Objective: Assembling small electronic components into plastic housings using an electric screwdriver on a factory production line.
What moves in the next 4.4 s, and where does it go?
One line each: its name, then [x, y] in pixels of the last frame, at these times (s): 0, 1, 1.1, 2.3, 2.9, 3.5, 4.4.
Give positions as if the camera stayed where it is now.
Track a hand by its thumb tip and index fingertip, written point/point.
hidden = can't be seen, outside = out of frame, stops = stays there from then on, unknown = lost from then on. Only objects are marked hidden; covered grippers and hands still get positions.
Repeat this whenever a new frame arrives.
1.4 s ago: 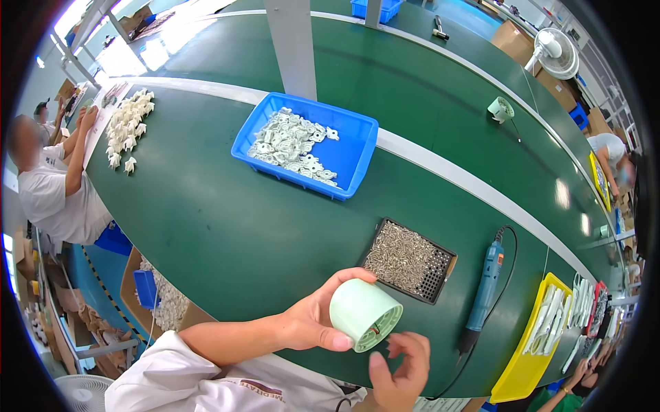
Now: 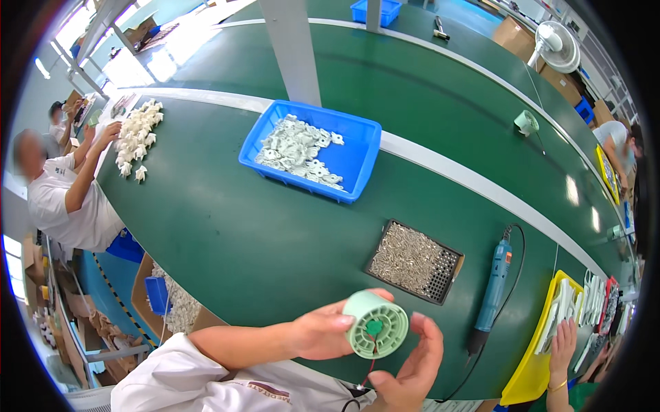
pale green round plastic housing with wire: [375, 324] [394, 333] [393, 334] [401, 333] [389, 332] stops
left hand: [348, 319]/[393, 299] [346, 161]/[354, 152] [351, 156]/[354, 145] [374, 341]/[386, 331] [386, 330]/[393, 303] [389, 332]/[394, 309] [385, 326]/[390, 305]
right hand: [375, 364]/[418, 322] [367, 351]/[418, 322] [368, 351]/[418, 322] [364, 348]/[415, 320] stops

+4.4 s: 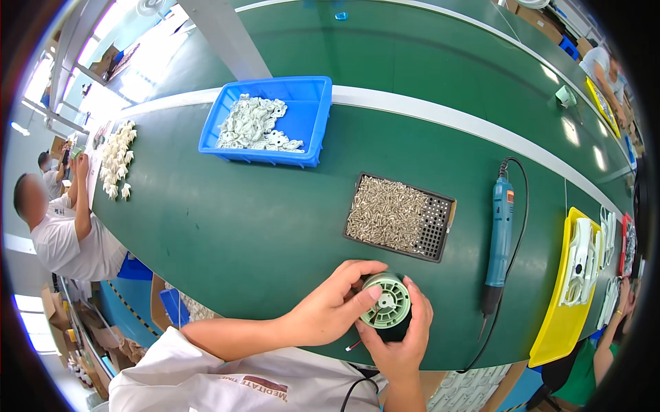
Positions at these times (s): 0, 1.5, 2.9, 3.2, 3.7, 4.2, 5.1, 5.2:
pale green round plastic housing with wire: [385, 301] [387, 303] [412, 297] [413, 302] [418, 309] stops
small pale plastic cover plate: [385, 301] [386, 302] [410, 295] [411, 299] stops
teal corded electric screwdriver: [499, 242] [499, 242] [502, 238] [539, 250] [547, 249] [490, 223] [423, 297] [420, 297]
left hand: [377, 293]/[381, 269] [377, 301]/[384, 278] [399, 296]/[403, 272] [403, 300]/[404, 277] [407, 308]/[408, 283] stops
right hand: [359, 324]/[409, 287] [361, 324]/[395, 299] [491, 260]/[517, 253] [539, 272]/[539, 260] [602, 267]/[583, 188] [563, 277]/[526, 183] outside/[547, 319] outside/[543, 317]

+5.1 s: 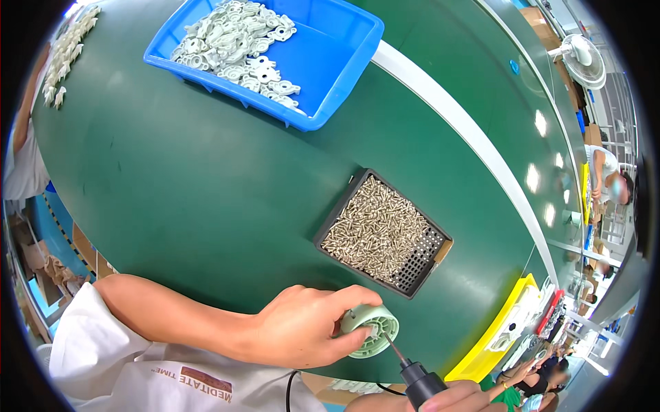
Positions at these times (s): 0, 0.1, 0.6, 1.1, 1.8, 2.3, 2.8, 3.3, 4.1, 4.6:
pale green round plastic housing with wire: [370, 331] [370, 330] [370, 330] [367, 325] outside [476, 15] stops
teal corded electric screwdriver: [429, 391] [425, 391] [420, 384] [430, 389] [475, 259] [484, 277] stops
left hand: [364, 334]/[372, 302] [365, 334]/[372, 302] [365, 336]/[371, 302] [363, 332]/[367, 301] outside [509, 124]/[510, 97] [392, 262]/[414, 229] [360, 247]/[388, 217] [359, 229]/[388, 188] [360, 233]/[388, 191]

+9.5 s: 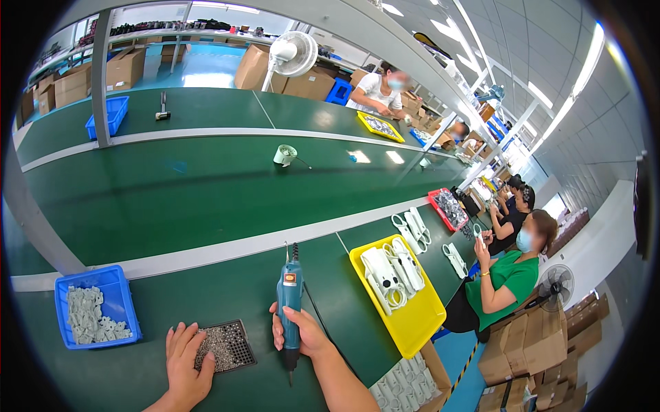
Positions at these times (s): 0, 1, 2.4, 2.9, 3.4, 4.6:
teal corded electric screwdriver: [291, 310] [287, 311] hidden [285, 306] [276, 307] [265, 311]
right hand: [286, 308]/[272, 310] [285, 309]/[270, 310] [300, 288]/[284, 295] [279, 308]/[268, 306] [267, 305]/[260, 306] [261, 314]/[259, 308]

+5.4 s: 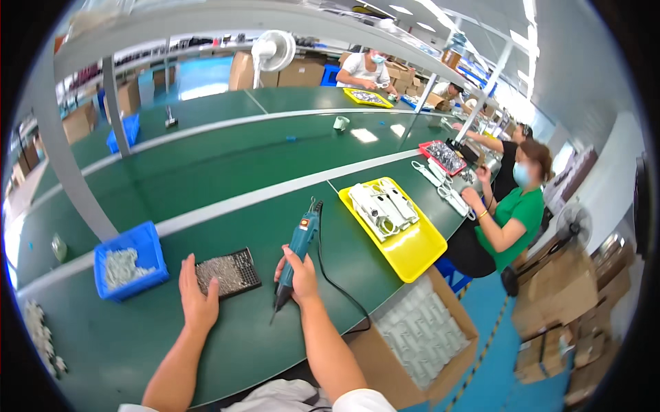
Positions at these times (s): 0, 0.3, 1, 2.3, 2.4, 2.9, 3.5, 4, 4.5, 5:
teal corded electric screwdriver: [296, 257] [293, 261] [288, 238] [303, 254] [298, 250] stops
pale green round plastic housing with wire: [59, 248] [59, 248] [59, 248] [35, 265] [33, 267] [238, 301] [287, 313] [288, 310] stops
left hand: [213, 284]/[192, 259] [207, 294]/[185, 268] [221, 299]/[197, 274] [78, 245]/[77, 238] [49, 258]/[47, 251] [213, 296]/[239, 285] [276, 306]/[287, 308] [284, 325]/[278, 308] [301, 334]/[292, 295] [304, 333]/[294, 298]
right hand: [288, 253]/[286, 252] [283, 257]/[280, 255] [279, 236]/[281, 243] [297, 268]/[314, 252] [292, 269]/[306, 250] [268, 318]/[261, 334] [307, 334]/[303, 341] [301, 339]/[300, 341] [318, 336]/[316, 337] [314, 332]/[316, 326]

